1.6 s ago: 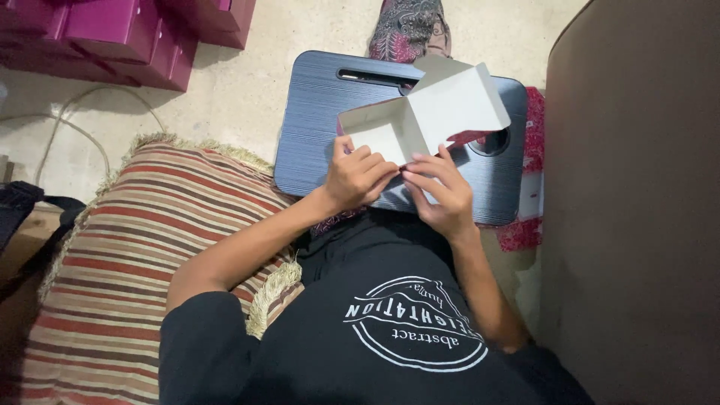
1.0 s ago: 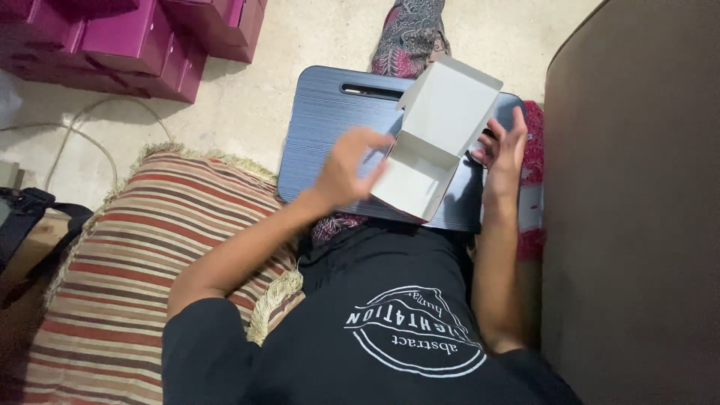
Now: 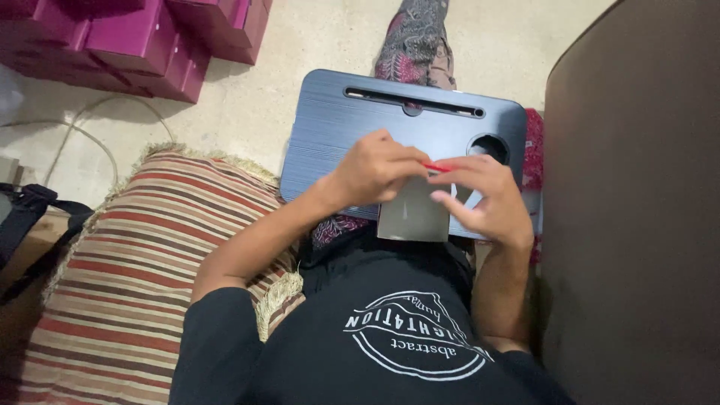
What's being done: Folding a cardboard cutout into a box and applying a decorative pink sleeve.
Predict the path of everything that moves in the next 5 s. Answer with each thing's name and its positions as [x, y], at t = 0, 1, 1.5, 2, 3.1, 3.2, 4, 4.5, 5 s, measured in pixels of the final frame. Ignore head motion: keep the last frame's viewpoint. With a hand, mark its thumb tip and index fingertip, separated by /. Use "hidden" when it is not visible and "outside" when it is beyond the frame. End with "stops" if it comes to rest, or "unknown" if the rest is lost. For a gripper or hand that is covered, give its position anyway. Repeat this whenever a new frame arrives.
pink patterned cardboard box: [415, 200] [405, 164] [406, 141] [417, 151] [414, 144] [415, 147] [416, 152] stops
left hand: [415, 165]/[425, 176] [367, 159]/[368, 131] [369, 137]/[376, 117] [385, 131]/[380, 127] [376, 135]/[372, 135] [375, 136]/[371, 138] [382, 140]/[374, 142] [381, 140]/[374, 142] [388, 158]/[381, 147]
right hand: [432, 192]/[432, 185] [449, 172]/[464, 166] [443, 166]/[444, 157] [454, 160]/[450, 169] [451, 162]/[447, 174] [452, 163]/[446, 173] [454, 167]/[449, 175] [448, 171]/[446, 177] [445, 174]/[446, 181]

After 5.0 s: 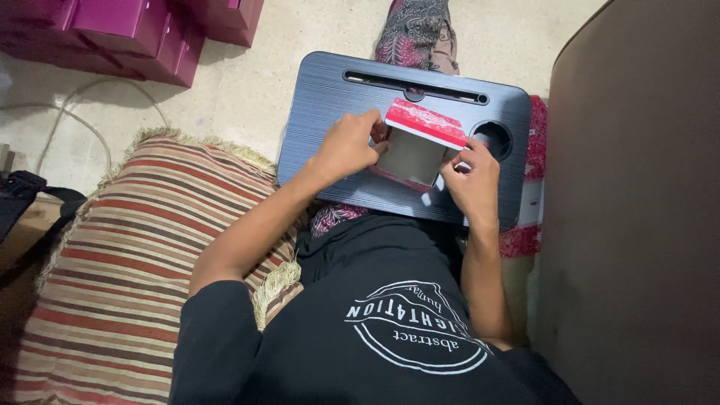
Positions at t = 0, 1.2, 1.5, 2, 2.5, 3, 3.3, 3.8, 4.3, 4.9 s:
pink patterned cardboard box: [420, 142] [426, 129] [435, 130] [421, 149] [220, 95] [208, 67] [261, 60] stops
left hand: [387, 147]/[380, 135] [416, 169]/[417, 106] [423, 203]/[434, 115] [400, 210]/[433, 137] [267, 106]/[234, 62] [248, 96]/[199, 53] [317, 139]/[300, 121] [356, 141]/[352, 138] [336, 129]/[333, 129] [310, 111]/[311, 114]
right hand: [446, 164]/[447, 171] [438, 159]/[467, 123] [449, 157]/[471, 123] [443, 167]/[451, 133] [440, 163]/[437, 146] [433, 160]/[430, 147] [459, 175]/[461, 163] [561, 189]/[558, 182] [477, 232]/[506, 210] [472, 209]/[499, 196]

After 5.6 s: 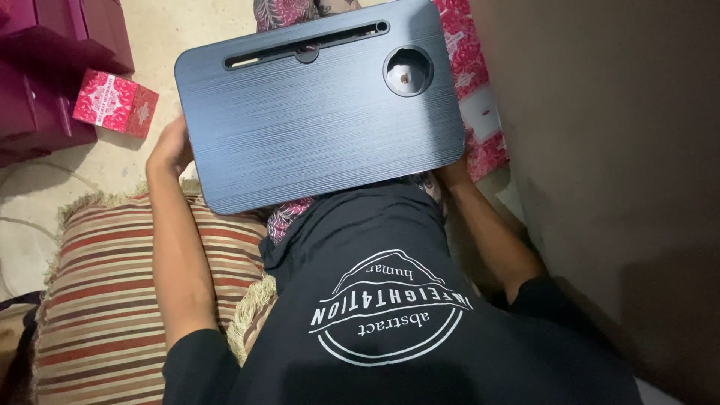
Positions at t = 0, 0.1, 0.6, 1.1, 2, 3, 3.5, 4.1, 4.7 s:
blue-grey lap desk: [321, 106] [322, 100] [311, 101] [319, 97] [305, 101] [300, 93] [302, 101] [306, 111] [309, 109]
stack of flat pink cutouts: [472, 90] [474, 84] [465, 85] [467, 89] [459, 58] [438, 13] [428, 2] outside outside
left hand: [188, 82]/[209, 89] [178, 78]/[201, 86] [197, 99]/[189, 91] [198, 99]/[192, 96] [199, 97]/[188, 94] [198, 93]/[192, 86] [200, 100]/[194, 92] [203, 103]/[199, 100] [205, 99]/[201, 96]
right hand: [422, 143]/[434, 114] [425, 142]/[439, 112] [435, 134]/[433, 120] [440, 125]/[434, 104] [431, 97]/[432, 92] [435, 80]/[477, 46] [453, 22]/[478, 32] outside [356, 21]/outside

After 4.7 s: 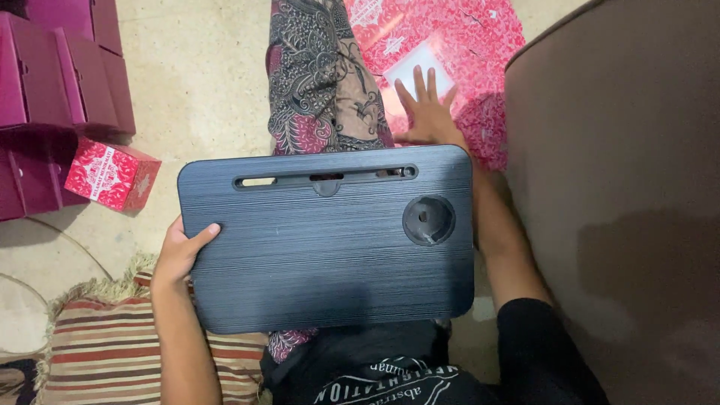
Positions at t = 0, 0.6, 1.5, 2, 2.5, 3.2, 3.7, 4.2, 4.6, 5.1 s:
blue-grey lap desk: [326, 236] [331, 242] [336, 258] stops
flat pink-and-white cardboard cutout: hidden [413, 37] [417, 147] [329, 236] [339, 222] [354, 289] [351, 279] [353, 279] [356, 286] [357, 309]
left hand: [217, 226]/[212, 210] [222, 229]/[213, 214] [236, 256]/[204, 212] [291, 243]/[274, 194] [333, 101]/[319, 65] [345, 290]/[346, 253] [332, 254]/[328, 212] [348, 259]/[334, 211] [339, 268]/[357, 228] [335, 332]/[349, 316]
right hand: [387, 139]/[397, 77] [416, 110]/[417, 92] [496, 183]/[504, 166] [429, 296]/[434, 314] [319, 345]/[309, 303] [345, 353]/[340, 332] [304, 274]/[312, 219] [368, 263]/[390, 211] [349, 377]/[337, 345] [349, 363]/[355, 335]

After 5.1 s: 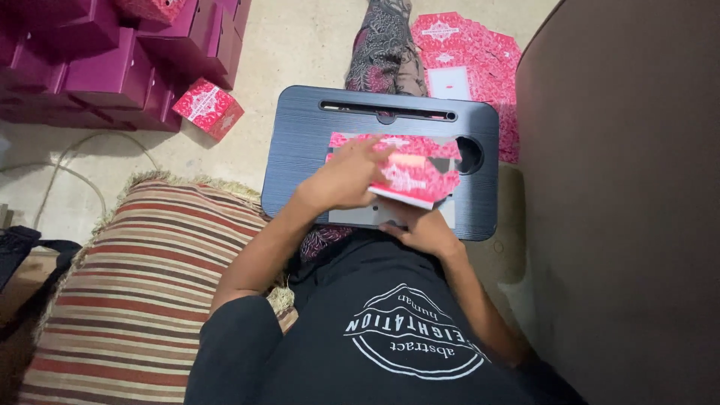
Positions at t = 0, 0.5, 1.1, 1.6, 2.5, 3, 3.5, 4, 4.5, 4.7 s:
flat pink-and-white cardboard cutout: [394, 178] [396, 184] [385, 188] [385, 192] [373, 157] [367, 162] [369, 137] [363, 127] stops
left hand: [372, 198]/[386, 187] [391, 183]/[395, 154] [384, 179]/[378, 161] [323, 179]/[349, 136] [330, 117]/[324, 115] [365, 183]/[365, 146] [376, 194]/[372, 188] [391, 169]/[395, 137] [387, 179]/[392, 141] [385, 189]/[385, 145]
right hand: [380, 228]/[387, 210] [383, 196]/[385, 202] [369, 181]/[381, 147] [449, 181]/[435, 145] [426, 189]/[429, 148] [404, 212]/[401, 212] [427, 193]/[438, 160] [382, 222]/[379, 190] [405, 197]/[428, 152] [412, 193]/[424, 163]

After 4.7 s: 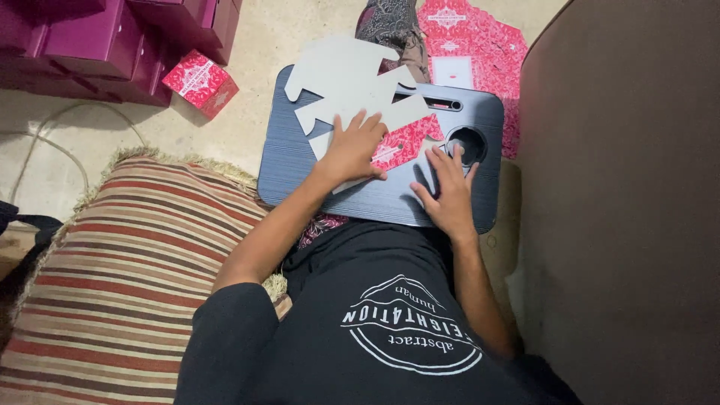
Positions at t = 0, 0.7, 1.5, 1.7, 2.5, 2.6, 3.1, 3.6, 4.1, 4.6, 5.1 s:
flat pink-and-white cardboard cutout: [360, 113] [363, 135] [347, 150] [346, 151] [352, 161] [352, 161] [347, 162] [354, 166] [365, 170] [369, 171] [372, 171]
left hand: [384, 178]/[387, 133] [382, 206]/[416, 181] [394, 202]/[400, 185] [375, 139]/[380, 107] [375, 156]/[378, 149] [368, 155]/[369, 153] [357, 150]/[356, 140] [343, 140]/[333, 90] [362, 135]/[363, 100] [353, 140]/[356, 139] [350, 148]/[317, 92]
right hand: [413, 184]/[427, 154] [430, 173]/[431, 159] [402, 164]/[412, 136] [385, 169]/[410, 141] [383, 123]/[407, 93] [365, 139]/[372, 123] [360, 154]/[389, 120] [383, 150]/[400, 126] [351, 153]/[376, 113] [346, 164]/[353, 129] [351, 157]/[367, 126]

